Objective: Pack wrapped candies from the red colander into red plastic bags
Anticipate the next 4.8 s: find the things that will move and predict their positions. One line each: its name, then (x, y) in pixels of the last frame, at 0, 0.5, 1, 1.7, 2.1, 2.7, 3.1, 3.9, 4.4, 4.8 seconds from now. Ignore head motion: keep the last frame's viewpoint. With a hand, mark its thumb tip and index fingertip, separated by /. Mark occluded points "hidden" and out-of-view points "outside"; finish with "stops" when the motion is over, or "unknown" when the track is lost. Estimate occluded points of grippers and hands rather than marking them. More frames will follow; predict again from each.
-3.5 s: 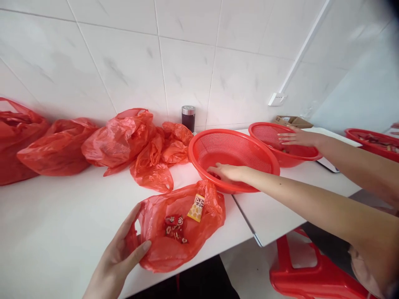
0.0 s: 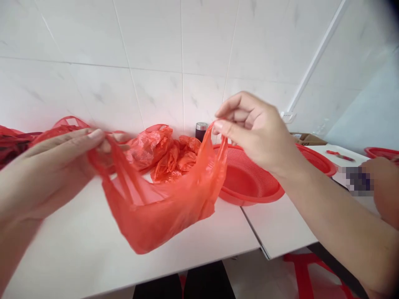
red plastic bag: (165, 208) (162, 202) (161, 204) (164, 220) (162, 226) (171, 226) (176, 217) (167, 220) (172, 229) (174, 226)
right hand: (214, 130)/(213, 128) (153, 154)/(146, 145) (161, 180)/(155, 175) (174, 183)/(175, 186) (201, 202)/(204, 209) (184, 215)/(178, 202) (191, 205)/(187, 202) (198, 207)/(199, 212) (185, 211)/(180, 207) (190, 212)/(179, 206)

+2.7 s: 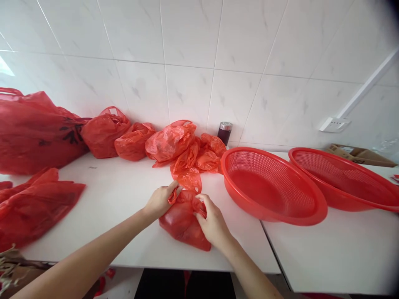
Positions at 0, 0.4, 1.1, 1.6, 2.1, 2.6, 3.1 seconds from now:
red plastic bag: (184, 220) (189, 212) (181, 213) (184, 222) (186, 220) (186, 219) (179, 222)
left hand: (181, 188)/(176, 196) (187, 185)/(183, 183) (163, 185)/(159, 199) (180, 187)/(183, 193) (183, 190)/(180, 187) (183, 190)/(180, 185) (178, 188)/(174, 184)
right hand: (198, 213)/(194, 199) (206, 204)/(202, 200) (214, 209)/(214, 214) (200, 210)/(195, 204) (204, 210)/(193, 202) (201, 207)/(197, 204) (190, 218)/(200, 227)

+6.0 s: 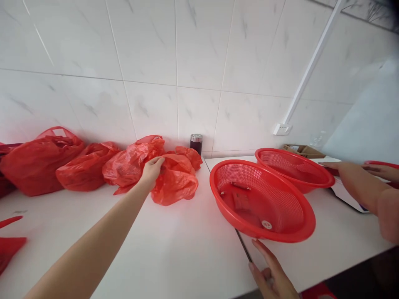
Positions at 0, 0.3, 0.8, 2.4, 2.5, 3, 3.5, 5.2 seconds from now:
red plastic bag: (173, 180) (172, 200) (173, 217) (176, 242) (174, 235) (178, 244) (150, 263) (178, 248)
handful of red candy packets: (241, 199) (241, 199) (241, 199) (241, 199) (241, 199) (241, 199) (241, 199) (233, 189)
left hand: (169, 160)/(168, 160) (169, 179)/(168, 182) (171, 216)/(172, 212) (147, 233)/(147, 232) (134, 225)/(135, 224) (152, 261)/(158, 232) (71, 283)/(91, 251) (143, 230)/(149, 208)
right hand: (254, 262)/(255, 242) (214, 250)/(210, 247) (185, 225)/(181, 211) (190, 277)/(190, 259) (201, 293)/(204, 267) outside/(166, 280) (193, 249)/(192, 233) (236, 195)/(229, 191)

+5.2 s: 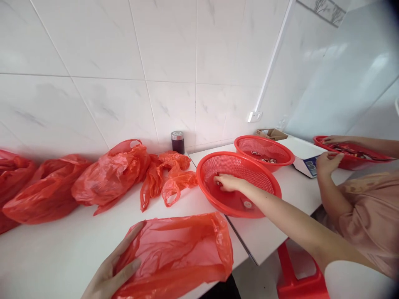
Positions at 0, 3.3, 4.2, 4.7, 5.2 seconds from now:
red plastic bag: (178, 253) (182, 256) (154, 275) (172, 286) (129, 293)
handful of red candy packets: (219, 183) (188, 239) (187, 251) (196, 267) hidden
handful of small red and white candies: (247, 204) (215, 167) (176, 260) (180, 283) hidden
left hand: (139, 251)/(140, 224) (129, 281)/(132, 288) (63, 298)/(75, 261) outside (54, 266)/(72, 226)
right hand: (222, 187)/(216, 185) (215, 173)/(211, 170) (218, 258)/(221, 252) (242, 264)/(241, 266) (175, 187)/(177, 187)

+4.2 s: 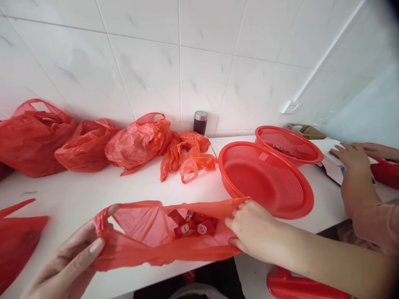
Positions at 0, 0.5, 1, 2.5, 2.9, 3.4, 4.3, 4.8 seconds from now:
red plastic bag: (175, 235) (190, 249) (172, 246) (163, 235) (158, 228) (163, 218) (168, 212) (167, 215)
handful of red candy packets: (203, 223) (209, 239) hidden hidden hidden hidden hidden hidden
handful of small red and white candies: (192, 228) (195, 248) hidden hidden hidden hidden hidden hidden
left hand: (105, 232)/(110, 207) (122, 238)/(122, 240) (103, 205)/(116, 175) (150, 198)/(162, 183) (132, 213)/(139, 218) (148, 208)/(154, 209) (133, 219)/(134, 234) (121, 209)/(118, 201)
right hand: (232, 237)/(235, 233) (255, 248)/(256, 250) (228, 156)/(228, 157) (161, 193)/(160, 196) (196, 174)/(195, 182) (175, 196)/(173, 196) (199, 180)/(196, 179) (196, 179)/(196, 180)

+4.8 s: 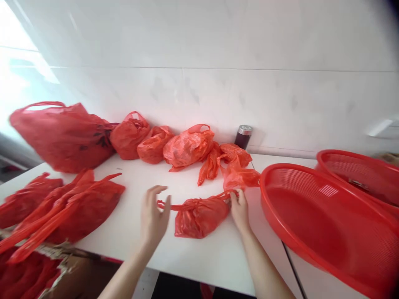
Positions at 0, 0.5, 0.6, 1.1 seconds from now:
red plastic bag: (199, 216) (208, 220) (209, 219) (51, 231)
left hand: (169, 197)/(167, 190) (201, 207)/(199, 198) (204, 212)/(202, 205) (17, 225)/(35, 215)
right hand: (231, 192)/(231, 192) (233, 191)/(232, 191) (233, 191)/(232, 191) (219, 199)/(222, 200)

